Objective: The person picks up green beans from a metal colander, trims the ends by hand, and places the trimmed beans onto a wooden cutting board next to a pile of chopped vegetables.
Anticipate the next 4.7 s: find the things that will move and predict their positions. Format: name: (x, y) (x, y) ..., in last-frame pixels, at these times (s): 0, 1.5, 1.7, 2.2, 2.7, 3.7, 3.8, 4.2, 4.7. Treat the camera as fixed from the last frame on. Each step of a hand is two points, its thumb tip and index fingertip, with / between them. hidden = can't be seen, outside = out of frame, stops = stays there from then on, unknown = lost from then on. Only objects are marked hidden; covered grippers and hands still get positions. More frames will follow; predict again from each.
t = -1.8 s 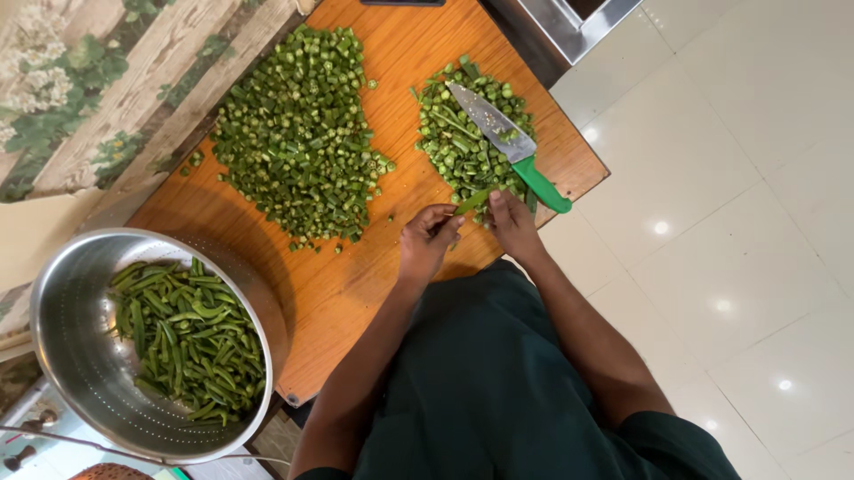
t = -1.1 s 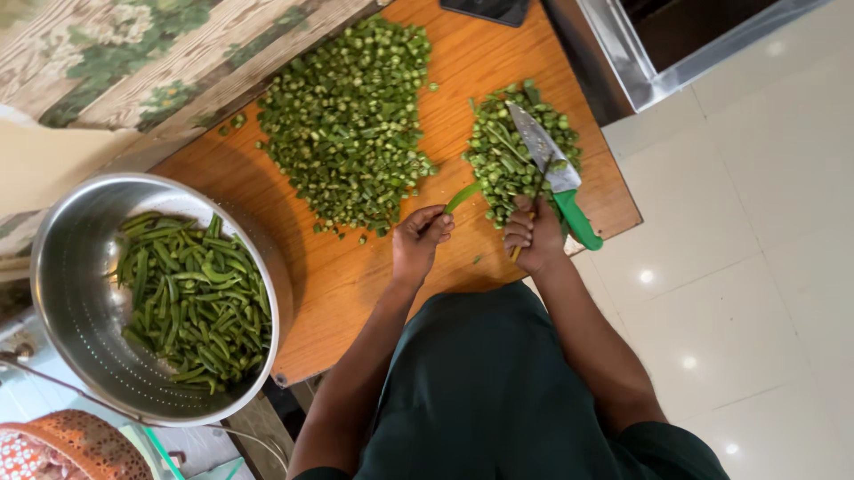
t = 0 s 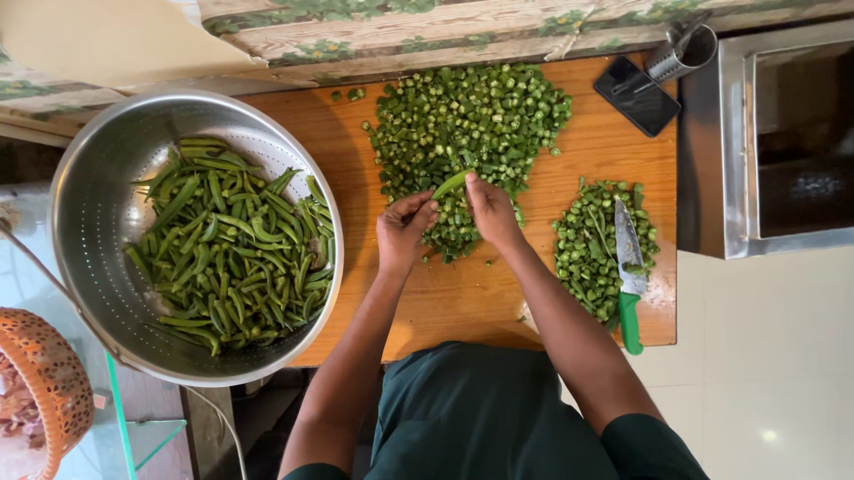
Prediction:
small thin knife with yellow handle: hidden hidden hidden hidden (471, 244) (523, 317) (519, 316) (489, 301) (308, 237)
left hand: (431, 204)/(431, 194) (433, 182)/(431, 170) (435, 179)/(426, 167) (435, 173)/(418, 159) (454, 273)/(444, 250) (295, 217)/(289, 224) (297, 219)/(293, 224) (280, 217)/(275, 226) (147, 328)/(147, 328)
right hand: (473, 177)/(477, 205) (455, 168)/(454, 194) (456, 164)/(460, 195) (456, 163)/(454, 195) (463, 261)/(464, 251) (511, 340)/(519, 332) (509, 341)/(517, 333) (479, 326)/(487, 314) (308, 272)/(313, 251)

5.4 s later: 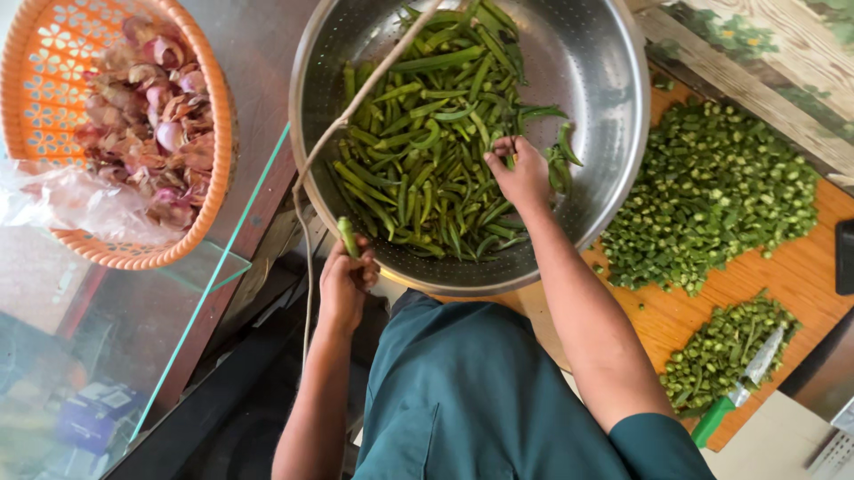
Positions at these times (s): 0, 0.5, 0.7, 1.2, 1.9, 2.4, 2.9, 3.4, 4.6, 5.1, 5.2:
small thin knife with yellow handle: (511, 133) (463, 92) (491, 131) (584, 260) (782, 390) hidden hidden hidden hidden hidden hidden
green okra pod: (348, 237) (336, 234) (368, 215) (556, 229) (739, 380) (791, 425) (805, 428) (779, 404) (766, 309) (720, 237) (711, 227)
green okra pod: hidden (443, 123) (450, 135) (568, 221) (737, 388) (785, 435) (801, 437) (779, 415) (766, 317) (721, 244) (713, 235)
left hand: (358, 258)/(364, 240) (343, 244)/(355, 238) (369, 227)/(383, 218) (557, 248)/(556, 225) (737, 398)/(754, 374) (770, 423)/(772, 409) (785, 425)/(785, 412) (776, 411)/(773, 397) (757, 314)/(754, 297) (712, 247)/(709, 230) (707, 238)/(705, 222)
right hand: (489, 154)/(499, 147) (452, 123)/(462, 112) (465, 148)/(472, 145) (550, 272)/(562, 273) (724, 386)/(748, 375) (814, 463)/(789, 423) (833, 461)/(796, 430) (798, 428)/(760, 409) (801, 333)/(759, 309) (744, 254)/(702, 265) (736, 244)/(698, 262)

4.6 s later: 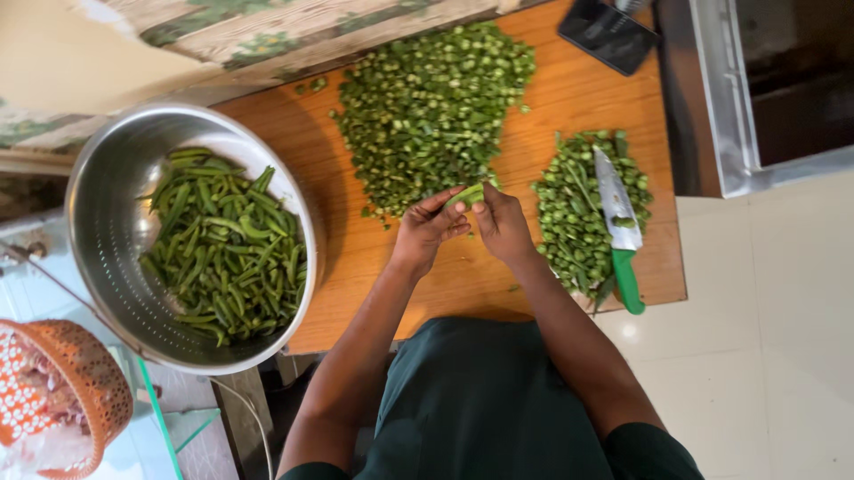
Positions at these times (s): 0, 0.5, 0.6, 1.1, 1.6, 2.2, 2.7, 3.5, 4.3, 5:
small thin knife with yellow handle: hidden hidden hidden hidden hidden hidden hidden hidden (489, 230) (522, 270)
green okra pod: (463, 196) (409, 165) (403, 161) (406, 150) (412, 145) (412, 144) (417, 142) hidden hidden hidden
green okra pod: (470, 201) (415, 169) (409, 165) (412, 154) (417, 149) (417, 148) (421, 147) hidden hidden hidden
left hand: (458, 206)/(462, 189) (404, 178)/(402, 165) (400, 174)/(398, 161) (403, 161)/(402, 150) (405, 153)/(404, 142) (406, 157)/(405, 147) (406, 152)/(408, 146) (406, 149)/(408, 146) (473, 247)/(479, 242) (278, 273)/(272, 259)
right hand: (476, 202)/(473, 195) (426, 165)/(428, 190) (424, 160)/(428, 189) (418, 146)/(411, 153) (428, 143)/(431, 169) (421, 145)/(419, 160) (422, 147)/(420, 155) (416, 144)/(415, 167) (478, 247)/(480, 238) (513, 271)/(518, 264)

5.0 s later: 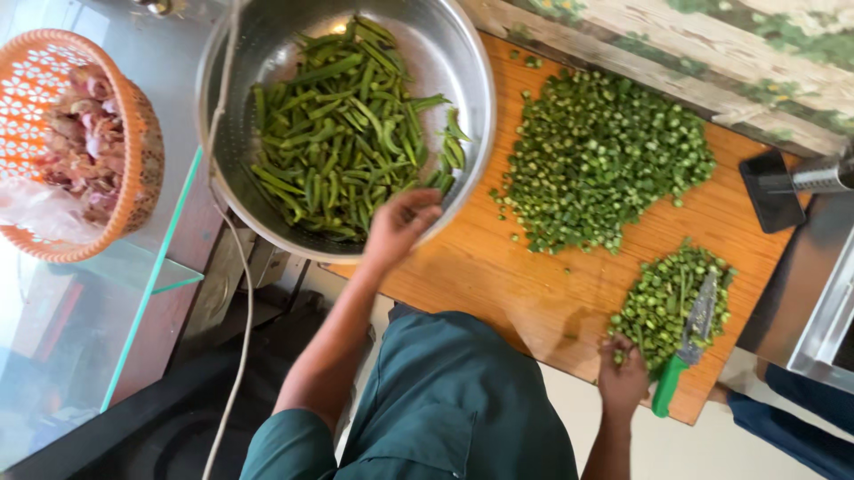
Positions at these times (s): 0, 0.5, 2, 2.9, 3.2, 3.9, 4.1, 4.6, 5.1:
slender green okra pod: hidden hidden (694, 429) (682, 398) (693, 385) (616, 247) (607, 220) (614, 211) (615, 213)
left hand: (435, 215)/(434, 198) (387, 96)/(371, 86) (688, 429)/(691, 416) (672, 394)/(670, 386) (672, 373)/(668, 369) (593, 248)/(592, 245) (584, 223)/(583, 220) (599, 213)/(599, 209) (609, 210)/(610, 206)
right hand: (608, 342)/(617, 339) (536, 371)/(548, 362) (694, 435)/(668, 427) (707, 418)/(677, 423) (717, 417)/(682, 415) (643, 251)/(627, 276) (633, 224)/(612, 247) (639, 211)/(616, 240) (632, 213)/(608, 233)

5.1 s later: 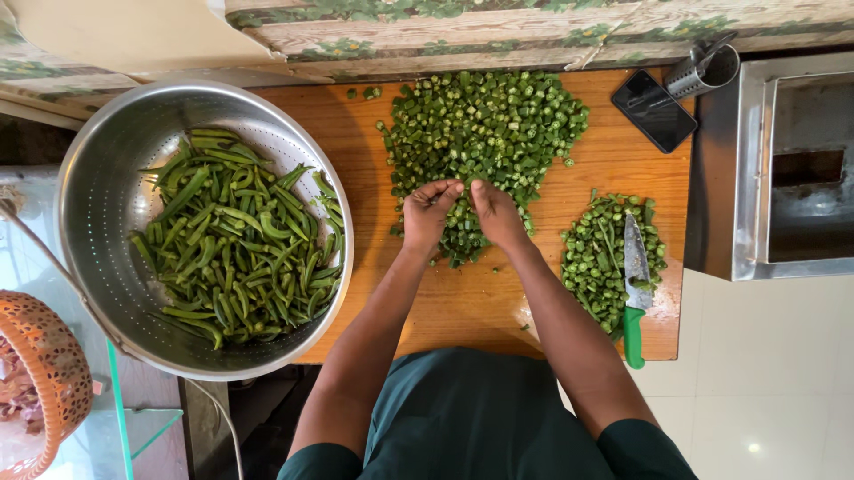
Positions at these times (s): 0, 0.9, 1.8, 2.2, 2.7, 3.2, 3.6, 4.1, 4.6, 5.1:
small thin knife with yellow handle: hidden hidden (540, 343) (521, 331) (561, 322) (614, 311) (626, 326) (638, 341) hidden hidden
long dark green okra pod: hidden hidden (274, 163) (284, 165) (229, 203) (583, 326) (618, 332) (607, 312) (524, 269) (459, 239)
left hand: (458, 187)/(460, 182) (503, 290)/(498, 274) (254, 173)/(256, 171) (274, 173)/(266, 165) (191, 221)/(192, 211) (524, 313)/(525, 306) (572, 320)/(572, 313) (562, 307)/(563, 297) (473, 276)/(479, 272) (417, 255)/(419, 247)
right hand: (477, 181)/(474, 204) (516, 285)/(518, 278) (521, 362)/(530, 352) (509, 354)/(517, 347) (500, 315)/(502, 309) (613, 347)/(590, 343) (650, 351)/(621, 351) (656, 332)/(632, 347) (587, 295)/(569, 304) (494, 235)/(489, 250)

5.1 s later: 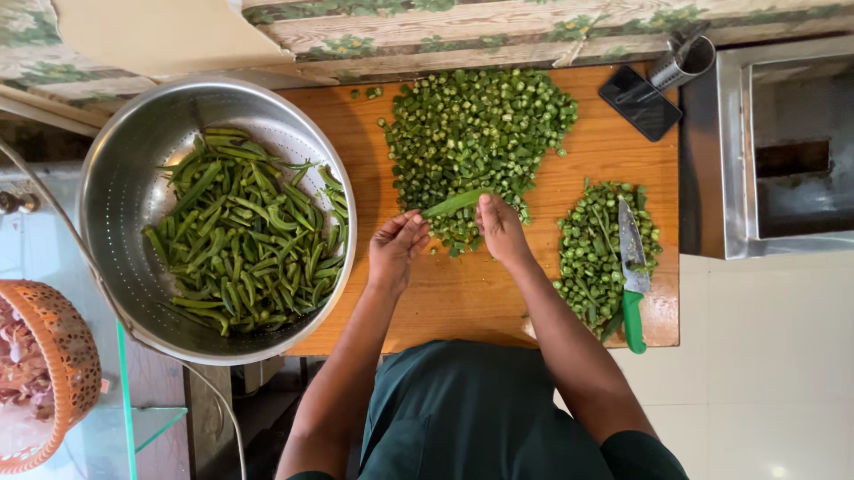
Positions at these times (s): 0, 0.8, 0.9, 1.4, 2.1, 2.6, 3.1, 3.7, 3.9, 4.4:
long dark green okra pod: (454, 203) (445, 189) (445, 190) (447, 188) (451, 185) (456, 184) (458, 185) (457, 188) hidden hidden
left hand: (415, 220)/(417, 214) (414, 207)/(416, 201) (416, 206)/(417, 199) (423, 201)/(424, 195) (432, 194)/(435, 187) (440, 191)/(442, 185) (448, 189)/(448, 183) (448, 188)/(447, 182) (439, 197)/(440, 197) (454, 247)/(457, 242)
right hand: (486, 197)/(482, 216) (472, 182)/(479, 209) (475, 181)/(482, 211) (470, 180)/(475, 209) (469, 182)/(472, 207) (466, 180)/(473, 208) (467, 184)/(472, 212) (466, 176)/(468, 210) (479, 186)/(464, 209) (475, 211)/(472, 201)

